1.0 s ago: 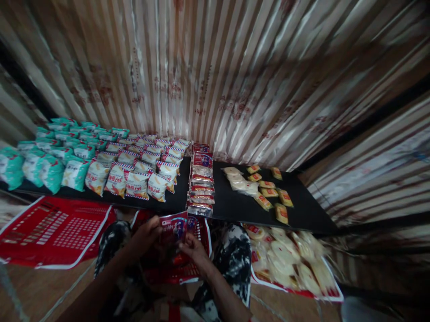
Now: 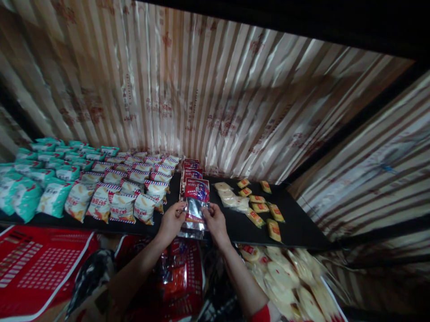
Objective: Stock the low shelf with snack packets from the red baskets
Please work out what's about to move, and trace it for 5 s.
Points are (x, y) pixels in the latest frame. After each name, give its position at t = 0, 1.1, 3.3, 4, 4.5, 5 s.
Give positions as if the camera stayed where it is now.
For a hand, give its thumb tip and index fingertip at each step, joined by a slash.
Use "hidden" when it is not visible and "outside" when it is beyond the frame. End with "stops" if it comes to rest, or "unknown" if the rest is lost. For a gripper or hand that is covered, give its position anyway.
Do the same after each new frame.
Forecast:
red and silver snack packet: hidden hidden (183, 257) (158, 268) (173, 251) (198, 201)
left hand: (184, 213)/(185, 204) (182, 209)/(185, 204) (175, 260)/(179, 255) (150, 263)/(154, 254) (161, 242)/(164, 244) (187, 217)/(184, 202)
right hand: (203, 207)/(204, 206) (188, 194)/(190, 186) (183, 259)/(181, 252) (162, 283)/(159, 273) (181, 268)/(177, 255) (203, 207)/(204, 202)

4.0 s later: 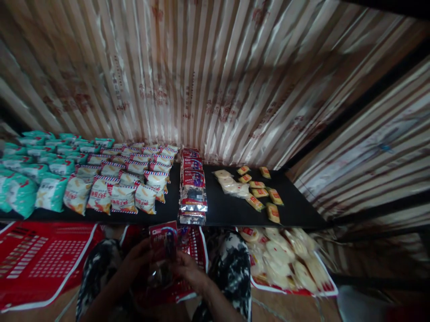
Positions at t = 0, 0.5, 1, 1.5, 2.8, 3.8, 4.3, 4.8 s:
red and silver snack packet: (163, 253) (177, 238) (199, 189) (193, 159) (192, 155) stops
left hand: (155, 250)/(159, 241) (164, 230)/(167, 231) (189, 205)/(185, 190) (191, 173)/(193, 167) (192, 164)/(193, 159) (169, 244)/(174, 244) (177, 242)/(179, 241) (179, 240)/(181, 240)
right hand: (168, 267)/(164, 258) (186, 253)/(181, 241) (205, 194)/(205, 189) (201, 164)/(202, 156) (199, 160)/(197, 159) (176, 246)/(168, 241) unknown

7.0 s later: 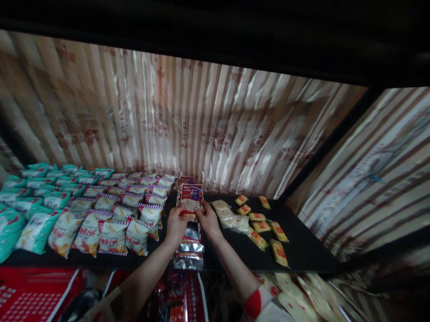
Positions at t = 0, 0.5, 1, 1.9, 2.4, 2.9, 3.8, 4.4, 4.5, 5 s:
red and silver snack packet: (191, 199) (190, 191) stops
red and silver snack packet: hidden hidden hidden hidden hidden hidden (174, 291) (174, 293) (171, 295) (152, 304)
left hand: (184, 217)/(187, 209) (185, 202)/(188, 198) (185, 202)/(188, 198) (186, 207)/(189, 203) (183, 212)/(188, 207) (156, 287)/(164, 285) (175, 278)/(173, 275) (173, 300)/(174, 289) unknown
right hand: (197, 208)/(199, 200) (197, 197)/(197, 194) (192, 193)/(191, 189) (181, 190)/(182, 186) (183, 191)/(181, 188) (161, 281)/(153, 274) (175, 289)/(175, 282) unknown

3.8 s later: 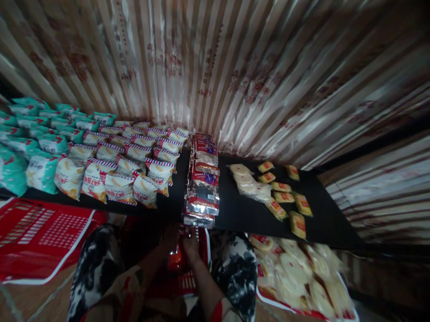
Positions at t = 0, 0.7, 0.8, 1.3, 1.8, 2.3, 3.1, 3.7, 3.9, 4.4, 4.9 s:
red and silver snack packet: (183, 234) (182, 236) (180, 237) (164, 242) (173, 241) (206, 184) (205, 173) (206, 168) (205, 169) (204, 161) (202, 161)
left hand: (185, 226)/(182, 222) (182, 240)/(183, 233) unknown

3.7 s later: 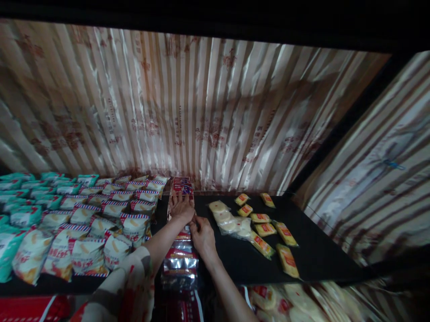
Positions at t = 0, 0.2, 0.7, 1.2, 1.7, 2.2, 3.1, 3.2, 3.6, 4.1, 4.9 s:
red and silver snack packet: (183, 211) (182, 212) (182, 204) (181, 204) (173, 204) (170, 204) (168, 203) (168, 202) (167, 205) (163, 215) (163, 215)
row of red and silver snack packets: (182, 228) (182, 228) (182, 226) (181, 224) (172, 224) (168, 224) (166, 226) (166, 226) (166, 228) (161, 227) (156, 229)
left hand: (192, 201)/(188, 194) (190, 203)/(186, 195) (190, 203)/(185, 195) (188, 203)/(184, 196) (179, 204)/(176, 196) (174, 203)/(171, 196) (176, 203)/(171, 195) (176, 203)/(171, 195) (181, 218)/(177, 207) (166, 276)/(175, 261) outside/(131, 309)
right hand: (194, 222)/(191, 218) (196, 218)/(194, 214) (204, 197)/(194, 193) (199, 196)/(189, 193) (189, 195)/(182, 193) unknown

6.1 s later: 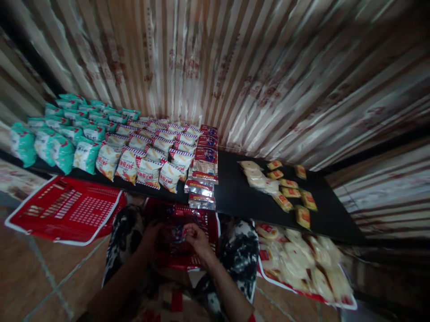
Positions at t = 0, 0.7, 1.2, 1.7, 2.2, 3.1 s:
red and silver snack packet: (175, 235) (191, 244) (205, 223) (221, 205) (212, 170) (206, 169)
left hand: (163, 225)/(163, 219) (186, 252)/(185, 238) (199, 245)/(202, 237) (213, 222)/(208, 210) (205, 191)/(203, 182) (197, 191)/(197, 183)
right hand: (184, 235)/(184, 229) (207, 266)/(203, 246) (223, 254)/(222, 242) (232, 233)/(225, 225) (224, 179)/(221, 175) (215, 181)/(217, 173)

